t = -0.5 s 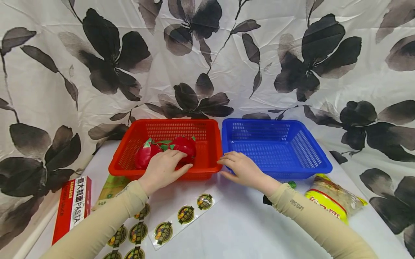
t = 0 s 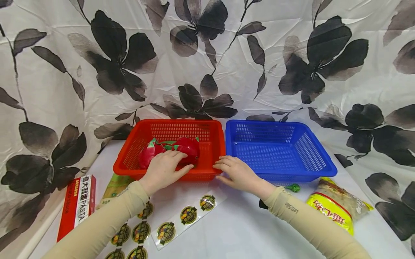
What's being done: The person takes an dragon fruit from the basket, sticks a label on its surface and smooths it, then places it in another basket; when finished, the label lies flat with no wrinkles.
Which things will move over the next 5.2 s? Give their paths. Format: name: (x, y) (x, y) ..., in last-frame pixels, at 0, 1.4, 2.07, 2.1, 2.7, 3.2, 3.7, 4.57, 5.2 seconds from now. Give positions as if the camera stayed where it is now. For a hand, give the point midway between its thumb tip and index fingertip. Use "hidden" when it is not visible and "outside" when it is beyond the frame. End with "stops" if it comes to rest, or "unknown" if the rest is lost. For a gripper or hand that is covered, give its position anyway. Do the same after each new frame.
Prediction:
left hand: (183, 161) (180, 151) (180, 148) (180, 148) (186, 150) (186, 150) (186, 150) (185, 152) (184, 153)

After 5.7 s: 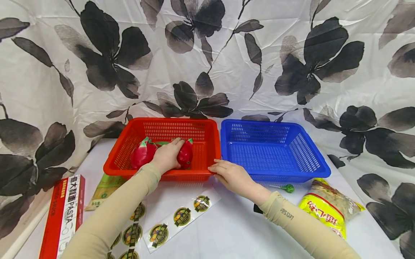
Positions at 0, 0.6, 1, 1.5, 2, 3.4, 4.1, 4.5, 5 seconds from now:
red dragon fruit: (183, 153) (182, 148) (184, 145) (188, 147) (198, 157) (222, 191) (229, 198) (236, 215) (237, 238)
left hand: (177, 153) (177, 148) (177, 146) (180, 149) (187, 163) (212, 199) (207, 189) (190, 168) (190, 170)
right hand: (207, 171) (206, 171) (206, 171) (206, 173) (212, 160) (221, 175) (228, 183) (234, 199) (234, 219)

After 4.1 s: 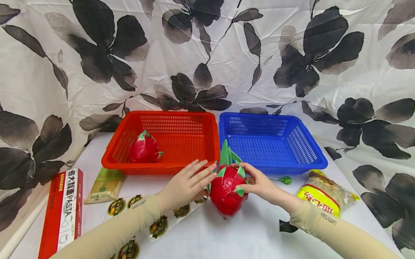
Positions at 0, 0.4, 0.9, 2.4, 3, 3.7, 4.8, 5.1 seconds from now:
red dragon fruit: (228, 190) (235, 207) (236, 229) (233, 231) (234, 229) (241, 227) stops
left hand: (205, 182) (189, 162) (189, 164) (189, 164) (188, 164) (189, 164) (189, 196) (187, 201)
right hand: (226, 176) (233, 192) (233, 211) (229, 209) (228, 203) (233, 194) unknown

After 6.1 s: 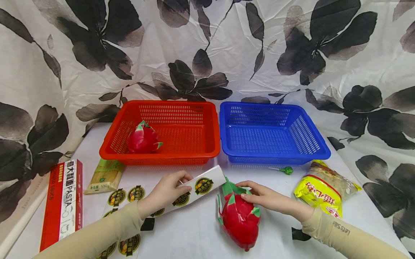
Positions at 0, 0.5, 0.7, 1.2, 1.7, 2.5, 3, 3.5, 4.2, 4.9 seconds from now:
white sticker backing strip: (182, 197) (191, 198) (196, 200) (203, 199) (207, 200) (196, 204) (187, 206) (183, 205) stops
round black and gold label: (204, 186) (209, 181) (214, 181) (219, 178) (222, 179) (228, 173) (236, 176) (237, 178) stops
left hand: (188, 184) (193, 183) (197, 184) (204, 180) (207, 180) (199, 183) (187, 185) (183, 184) (195, 184) (221, 198)
right hand: (232, 190) (233, 169) (230, 167) (224, 170) (224, 172) (231, 169) (239, 172) stops

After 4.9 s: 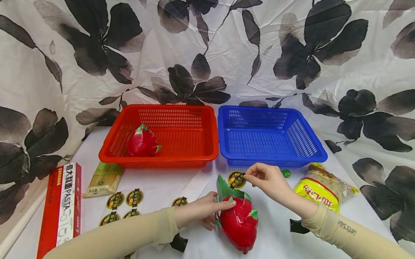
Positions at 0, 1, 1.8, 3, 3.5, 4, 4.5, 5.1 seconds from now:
red dragon fruit: (238, 222) (233, 225) (218, 186) (209, 173) (209, 174) (210, 179) (217, 179) (224, 171)
round black and gold label: (237, 181) (240, 174) (241, 174) (222, 180) (221, 183) (217, 189) (225, 192) (228, 180)
left hand: (219, 201) (220, 203) (197, 168) (187, 160) (189, 163) (191, 164) (199, 163) (202, 160)
right hand: (239, 177) (243, 172) (245, 169) (225, 174) (223, 171) (218, 163) (216, 166) (223, 161)

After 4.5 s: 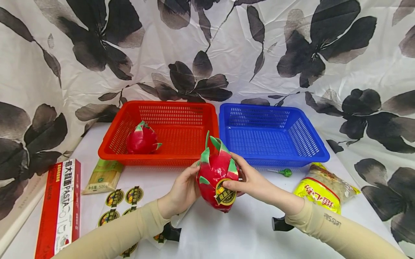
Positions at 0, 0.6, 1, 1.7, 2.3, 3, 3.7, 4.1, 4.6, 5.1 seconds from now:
red dragon fruit: (218, 179) (225, 171) (225, 171) (222, 172) (224, 173) (222, 173) (222, 173) (222, 174) stops
round black and gold label: (226, 192) (229, 180) (227, 182) (223, 185) (227, 188) (223, 186) (223, 187) stops
left hand: (200, 162) (202, 159) (209, 162) (211, 167) (216, 172) (213, 172) (214, 173) (213, 171) (213, 169) (213, 173)
right hand: (217, 165) (225, 161) (225, 161) (223, 162) (222, 164) (222, 167) (221, 171) (222, 169) stops

